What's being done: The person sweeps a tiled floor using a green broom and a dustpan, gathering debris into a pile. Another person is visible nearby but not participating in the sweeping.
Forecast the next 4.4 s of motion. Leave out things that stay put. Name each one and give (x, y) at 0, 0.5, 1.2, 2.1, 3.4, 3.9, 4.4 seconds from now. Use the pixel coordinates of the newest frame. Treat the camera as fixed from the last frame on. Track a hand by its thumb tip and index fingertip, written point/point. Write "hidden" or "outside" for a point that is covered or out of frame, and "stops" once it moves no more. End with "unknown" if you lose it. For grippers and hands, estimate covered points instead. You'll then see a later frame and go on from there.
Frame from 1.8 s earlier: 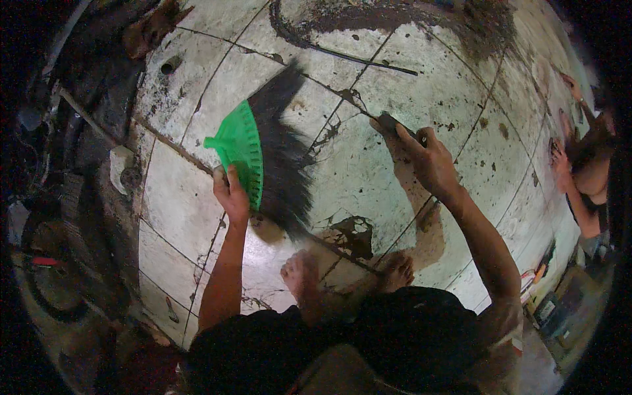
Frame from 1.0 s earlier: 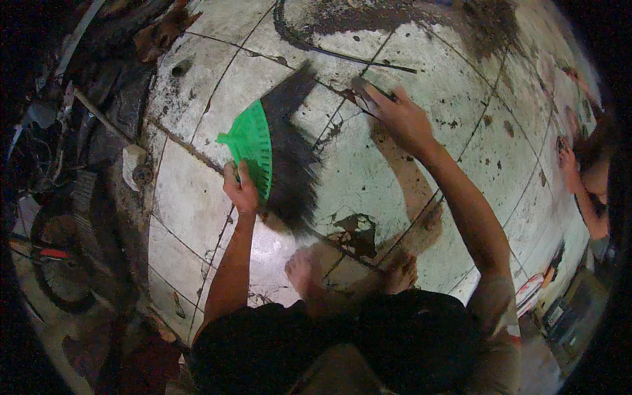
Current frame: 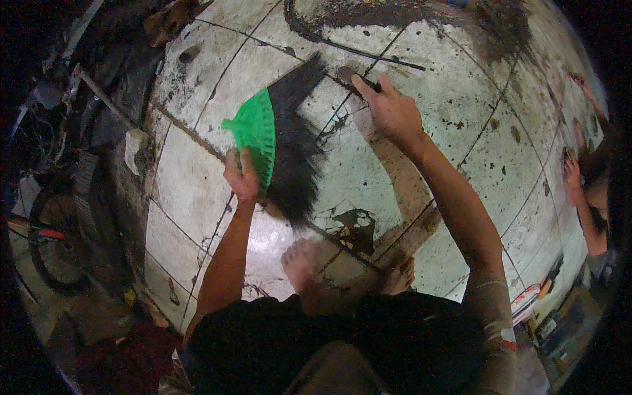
dark hand scraper: (357, 80) (374, 100) (393, 112) (404, 113) (383, 114) (423, 45) (408, 82)
curved black hose: (327, 41) (327, 41) (327, 41) (327, 41) (327, 41) (326, 26) (346, 58)
right hand: (383, 111)/(361, 82) (387, 122)/(369, 91) (408, 139)/(396, 109) (421, 140)/(415, 110) (401, 130)/(392, 101) (422, 70)/(412, 43) (425, 103)/(416, 81)

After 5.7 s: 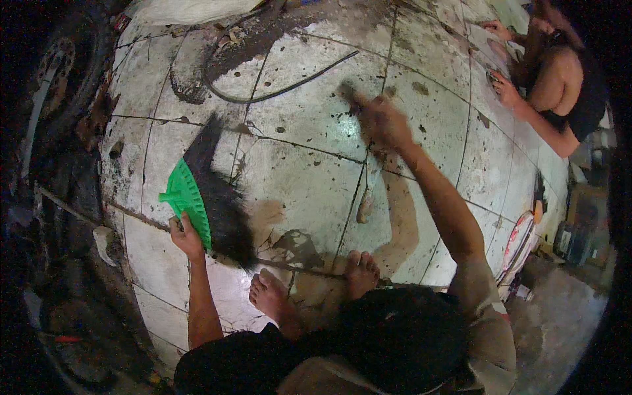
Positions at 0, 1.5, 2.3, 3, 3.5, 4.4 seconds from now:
green broom head with black bristles: (204, 200) (205, 202) (207, 194) (204, 197) (178, 156) (292, 149)
dark hand scraper: (354, 100) (384, 109) (392, 94) (387, 96) (405, 84) (389, 86)
left hand: (182, 213)/(185, 220) (181, 216)/(184, 221) (181, 213)/(184, 221) (178, 215)/(182, 219) (142, 184)/(144, 182) (235, 147)/(238, 133)
right hand: (366, 116)/(366, 103) (398, 125)/(392, 99) (392, 113)/(394, 88) (388, 115)/(393, 91) (403, 106)/(409, 81) (393, 108)/(396, 84)

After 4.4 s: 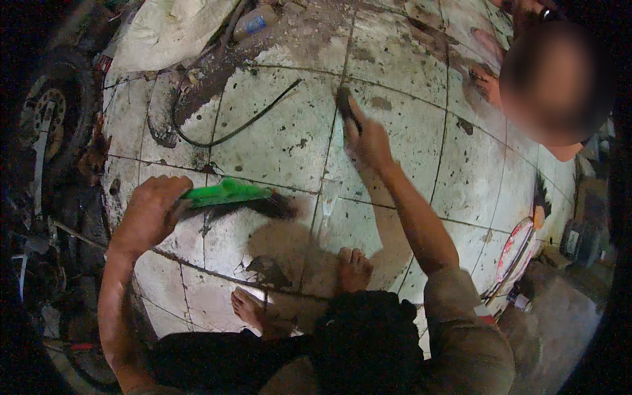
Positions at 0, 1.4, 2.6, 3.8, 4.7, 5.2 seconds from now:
green broom head with black bristles: (233, 198) (262, 215) stops
dark hand scraper: (347, 106) (343, 127) (378, 114) (352, 93) (358, 69) (370, 107)
left hand: (185, 204)/(184, 193) (249, 192)/(252, 173) stops
right hand: (352, 129)/(354, 103) (351, 135)/(353, 109) (383, 131)/(383, 106) (361, 108)/(356, 82) (356, 96)/(356, 71) (371, 132)/(377, 105)

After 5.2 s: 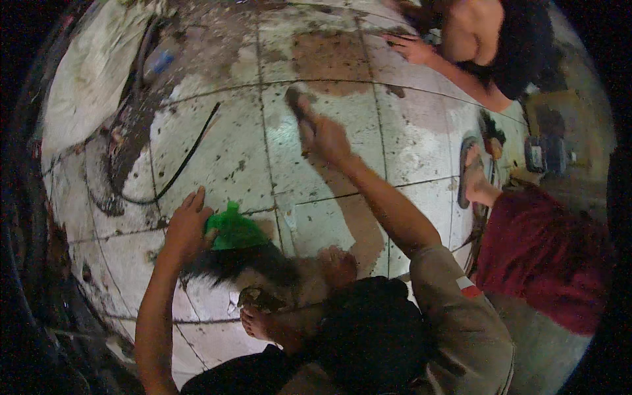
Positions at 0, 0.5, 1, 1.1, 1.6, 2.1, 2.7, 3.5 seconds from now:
dark hand scraper: (298, 106) (313, 121) (325, 82) (301, 119) (326, 125) (332, 152) (319, 131) (325, 139)
right hand: (306, 129)/(304, 101) (321, 137)/(317, 110) (325, 107)/(323, 84) (316, 133)/(308, 108) (332, 156)/(325, 128) (343, 168)/(335, 141) (342, 157)/(326, 130) (339, 163)/(329, 136)

